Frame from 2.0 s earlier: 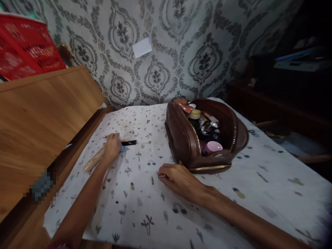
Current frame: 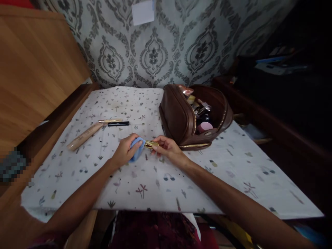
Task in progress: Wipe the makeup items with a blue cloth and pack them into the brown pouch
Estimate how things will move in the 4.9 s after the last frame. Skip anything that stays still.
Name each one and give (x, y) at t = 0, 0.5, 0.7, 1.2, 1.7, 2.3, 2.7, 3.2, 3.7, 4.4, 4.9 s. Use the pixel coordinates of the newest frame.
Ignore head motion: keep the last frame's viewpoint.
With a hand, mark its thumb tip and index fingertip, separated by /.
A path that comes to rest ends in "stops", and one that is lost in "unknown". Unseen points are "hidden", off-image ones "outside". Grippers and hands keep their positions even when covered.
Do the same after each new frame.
blue cloth: (137, 149) (137, 148) (136, 149) (137, 152) (140, 151) (143, 158) (141, 157) (151, 157) (193, 132) (190, 128) (187, 129)
shiny gold bottle: (150, 145) (147, 148) (145, 148) (145, 149) (149, 151) (156, 144) (156, 143) (169, 145) (244, 130) (241, 107) (226, 110)
left hand: (141, 141)/(138, 144) (141, 140)/(137, 145) (141, 142)/(142, 142) (145, 147)/(144, 134) (145, 142)/(145, 143) (152, 147)/(151, 140) (148, 141)/(144, 139) (157, 128)/(150, 130) (190, 132)/(203, 122) (183, 131)/(200, 117) (180, 133)/(199, 117)
right hand: (151, 148)/(153, 144) (148, 151)/(149, 144) (148, 149)/(148, 147) (147, 152)/(147, 151) (147, 156)/(149, 158) (149, 155)/(150, 146) (160, 145)/(156, 140) (186, 153)/(182, 150) (248, 141)/(249, 131) (240, 116)/(241, 106) (226, 114)/(220, 108)

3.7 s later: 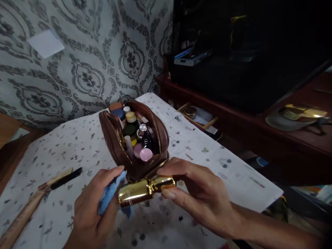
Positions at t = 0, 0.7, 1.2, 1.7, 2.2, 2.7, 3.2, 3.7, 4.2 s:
blue cloth: (112, 192) (118, 176) (117, 178) (115, 177) (116, 177) (114, 177) (115, 178) (110, 177) (79, 178)
shiny gold bottle: (145, 190) (145, 144) (138, 146) (130, 150) (133, 155) hidden hidden hidden hidden
left hand: (115, 187)/(122, 168) (118, 177)/(123, 157) (118, 178)/(121, 159) (117, 177)/(121, 158) (117, 176)/(121, 156) (116, 176)/(120, 157) (117, 177)/(120, 155) (113, 177)/(119, 158) (73, 176)/(72, 161)
right hand: (163, 189)/(158, 177) (153, 147)/(146, 138) (141, 148)/(131, 145) (130, 149)/(127, 151) (137, 153)/(141, 151) (137, 155)/(140, 159) (131, 149)/(136, 155) (119, 149)/(128, 160) (124, 182)/(101, 185)

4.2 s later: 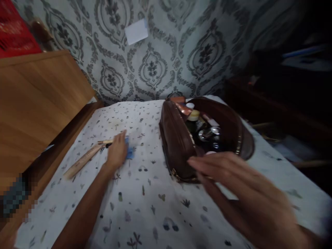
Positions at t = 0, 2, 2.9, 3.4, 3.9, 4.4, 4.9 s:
blue cloth: (128, 149) (146, 171) (137, 172) (136, 193) (137, 200) (139, 200) (142, 195)
black makeup tube with silver cap: (108, 145) (142, 149) (145, 160) (152, 167) (156, 165) (191, 161) (197, 140)
left hand: (124, 145)/(126, 133) (150, 169)/(143, 152) (135, 155)/(133, 153) (144, 167)/(141, 164) (148, 170)/(144, 168) (148, 174)/(145, 165) (150, 171)/(147, 167)
right hand: (199, 175)/(185, 166) (150, 176)/(152, 176) (151, 181)/(154, 171) (150, 192)/(153, 171) (157, 183)/(156, 165) (217, 193)/(210, 169) (220, 150)/(220, 146)

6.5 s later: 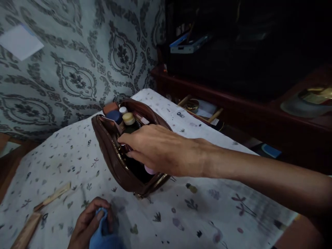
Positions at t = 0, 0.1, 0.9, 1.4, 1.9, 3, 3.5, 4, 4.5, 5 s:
blue cloth: (104, 235) (103, 233) outside (100, 236) (73, 203) (95, 242) (104, 225) (110, 214) (82, 216) (65, 226)
slim cream makeup tube: (53, 196) (53, 196) (53, 196) (53, 196) (45, 202) (72, 208) (97, 204) (116, 202) (104, 203) (100, 208)
left hand: (106, 207)/(107, 209) (105, 206)/(109, 209) (103, 214)/(107, 206) (88, 203)/(94, 199) (60, 195)/(65, 185) (89, 237)/(84, 207) unknown
right hand: (132, 151)/(127, 152) (132, 151)/(122, 147) (128, 157)/(120, 161) (100, 246)/outside (103, 233)/(96, 241) unknown

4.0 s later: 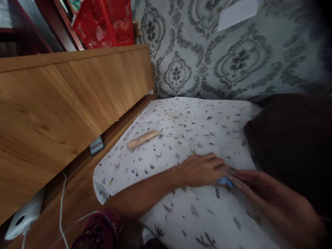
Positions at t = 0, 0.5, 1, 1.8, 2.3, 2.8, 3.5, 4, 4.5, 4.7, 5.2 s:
blue cloth: (225, 182) (195, 158) (193, 152) (214, 178) (202, 166) (199, 165) (196, 162) (197, 163) stops
slim cream makeup tube: (236, 181) (219, 169) (215, 168) (224, 179) (215, 171) (214, 170) (212, 166) stops
left hand: (230, 182)/(224, 169) (204, 160)/(205, 157) (203, 143)/(198, 149) (213, 169)/(222, 169) (195, 159)/(209, 160) (192, 159)/(209, 160) (195, 161)/(204, 156) (197, 162)/(205, 157) stops

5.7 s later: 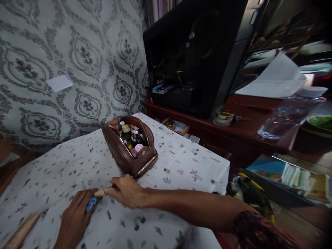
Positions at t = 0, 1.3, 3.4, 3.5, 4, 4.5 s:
blue cloth: (92, 203) (104, 209) (137, 177) stops
slim cream makeup tube: (101, 192) (109, 183) hidden (134, 128) (126, 139) hidden
left hand: (92, 202)/(96, 191) (110, 197)/(110, 195) (133, 174)/(138, 156) (132, 174)/(138, 156) (130, 177)/(138, 159) (131, 177)/(137, 158)
right hand: (102, 190)/(112, 191) (104, 175)/(115, 174) unknown

